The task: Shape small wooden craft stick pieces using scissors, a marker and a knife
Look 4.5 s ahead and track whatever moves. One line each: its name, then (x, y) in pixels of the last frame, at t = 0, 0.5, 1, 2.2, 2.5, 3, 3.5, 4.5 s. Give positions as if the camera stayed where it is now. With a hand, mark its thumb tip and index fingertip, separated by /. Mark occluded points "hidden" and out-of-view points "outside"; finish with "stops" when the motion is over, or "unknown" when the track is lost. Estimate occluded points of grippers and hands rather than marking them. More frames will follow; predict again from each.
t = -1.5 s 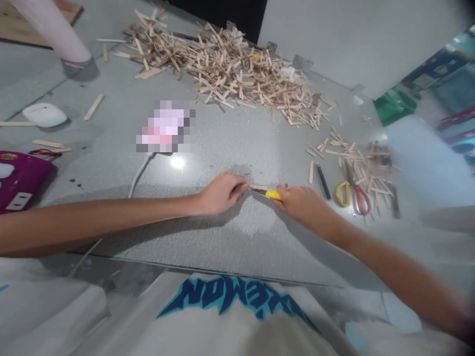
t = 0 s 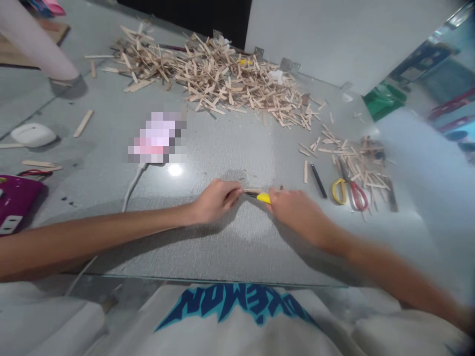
yellow utility knife: (266, 199) (268, 203) (275, 210) (286, 172) (283, 171) (277, 174) (278, 176) (274, 206)
small wooden craft stick piece: (250, 190) (244, 179) (243, 185) stops
left hand: (242, 191)/(232, 205) (252, 194)/(254, 178) (251, 202)/(250, 184) (252, 195)/(256, 165) (251, 194)/(254, 166) (251, 194)/(251, 165) (251, 195)/(254, 168) (252, 197)/(255, 179)
right hand: (268, 203)/(270, 202) (256, 198)/(270, 217) (258, 203)/(276, 218) (287, 177)/(286, 171) (284, 179)/(281, 168) (289, 181)/(280, 173) (285, 184)/(273, 174) (267, 205)/(264, 209)

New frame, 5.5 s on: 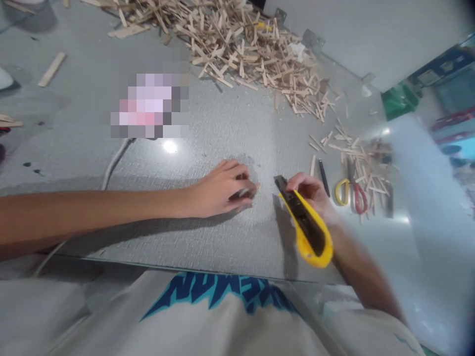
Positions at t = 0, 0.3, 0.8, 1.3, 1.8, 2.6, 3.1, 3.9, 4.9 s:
yellow utility knife: (304, 222) (278, 190) (308, 187) (301, 207) (301, 207) (300, 208) (304, 213) stops
left hand: (250, 200)/(253, 193) (250, 198)/(251, 191) (250, 207)/(254, 195) (247, 208)/(255, 195) (248, 207)/(256, 195) (251, 210)/(255, 197) stops
right hand: (303, 206)/(289, 193) (291, 182)/(277, 177) (279, 188)/(272, 186) (259, 201)/(263, 198) (262, 198)/(262, 200) (259, 196)/(264, 202) stops

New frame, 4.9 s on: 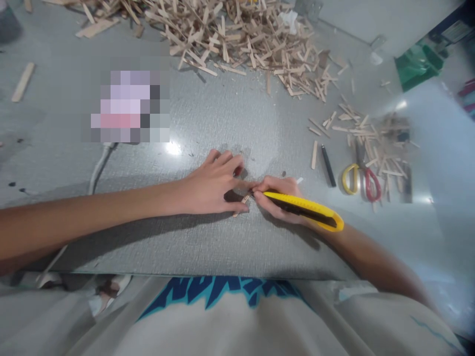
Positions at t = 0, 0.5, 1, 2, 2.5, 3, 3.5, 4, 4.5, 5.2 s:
yellow utility knife: (301, 209) (300, 209) (299, 207) (304, 202) (302, 204) (302, 207) (301, 202) (299, 202) (301, 193) (305, 179)
right hand: (255, 195)/(263, 202) (255, 196)/(263, 203) (255, 195)/(261, 199) (256, 192)/(265, 199) (256, 195)/(265, 201) (255, 195)/(265, 203) (256, 192)/(266, 200) (255, 193)/(267, 202) (252, 189)/(262, 200) (258, 178)/(268, 192)

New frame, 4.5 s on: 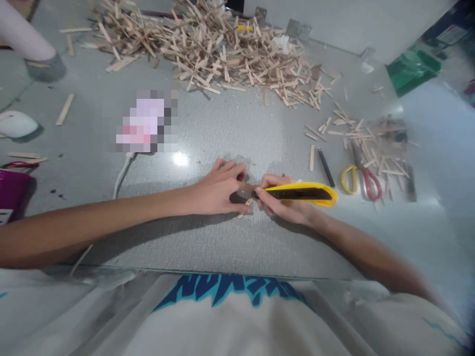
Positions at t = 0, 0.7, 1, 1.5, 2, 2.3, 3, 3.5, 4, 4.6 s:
yellow utility knife: (298, 193) (300, 179) (299, 188) (298, 188) (301, 180) (289, 195) (285, 185) (279, 193) (280, 193) (273, 196)
small wooden craft stick piece: (249, 203) (249, 201) (249, 201) (249, 202) (249, 201) (241, 200) (249, 170) (251, 174) (250, 174) (253, 179)
left hand: (251, 212)/(252, 196) (252, 210)/(251, 195) (254, 211)/(254, 193) (254, 209)/(255, 194) (253, 210)/(250, 196) (246, 203)/(244, 192) (250, 179)/(249, 179) (250, 184)/(255, 185) (250, 187)/(254, 185) (245, 191)/(252, 193)
right hand: (253, 191)/(263, 201) (257, 180)/(268, 193) (253, 186)/(264, 196) (253, 186)/(264, 196) (259, 180)/(265, 191) (285, 174)/(267, 170) (286, 192)/(280, 183) (278, 201)/(274, 188) (279, 201)/(274, 188) (281, 206)/(272, 191)

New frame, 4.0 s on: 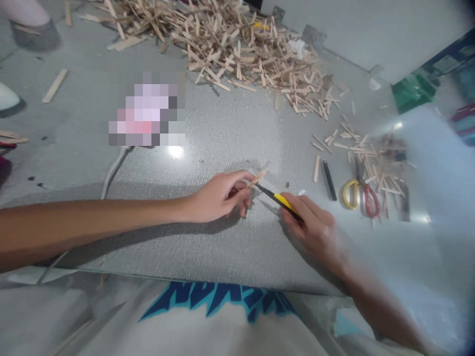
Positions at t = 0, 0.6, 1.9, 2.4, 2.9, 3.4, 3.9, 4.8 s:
yellow utility knife: (284, 203) (277, 205) (278, 204) (274, 204) (279, 199) (292, 197) (315, 206) (316, 235)
small wooden craft stick piece: (255, 180) (257, 185) (257, 182) (256, 182) (256, 181) (255, 188) (255, 188) (262, 198)
left hand: (255, 194)/(259, 192) (248, 197)/(255, 200) (249, 198)/(258, 195) (248, 198)/(253, 198) (248, 200)/(253, 195) (249, 198)/(256, 193) (256, 192)/(250, 197) (273, 208)/(262, 199)
right hand: (283, 211)/(279, 198) (285, 217)/(276, 200) (281, 218)/(274, 200) (283, 214)/(273, 203) (283, 208)/(275, 207) (287, 203)/(276, 204) (327, 192)/(299, 184) (285, 217)/(278, 207)

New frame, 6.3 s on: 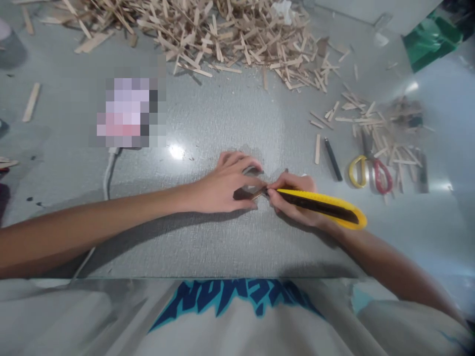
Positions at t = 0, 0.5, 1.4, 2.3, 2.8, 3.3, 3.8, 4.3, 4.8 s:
yellow utility knife: (318, 204) (314, 205) (314, 203) (316, 204) (312, 209) (310, 199) (295, 205) (301, 169) (291, 188)
small wooden craft stick piece: (259, 194) (258, 196) (256, 198) (256, 199) (255, 200) (256, 198) (258, 185) (251, 166) (254, 166)
left hand: (256, 205)/(263, 192) (258, 206)/(265, 189) (257, 206)/(259, 194) (258, 207)/(266, 190) (257, 211)/(260, 194) (255, 207)/(258, 191) (253, 204)/(255, 182) (257, 170)/(254, 169) (260, 180)/(262, 171)
right hand: (267, 192)/(271, 197) (264, 194)/(271, 200) (264, 190)/(278, 201) (264, 191)/(277, 200) (262, 194)/(276, 202) (262, 190)/(279, 200) (286, 176)/(275, 176) (302, 177)/(298, 173) (291, 195)/(285, 178)

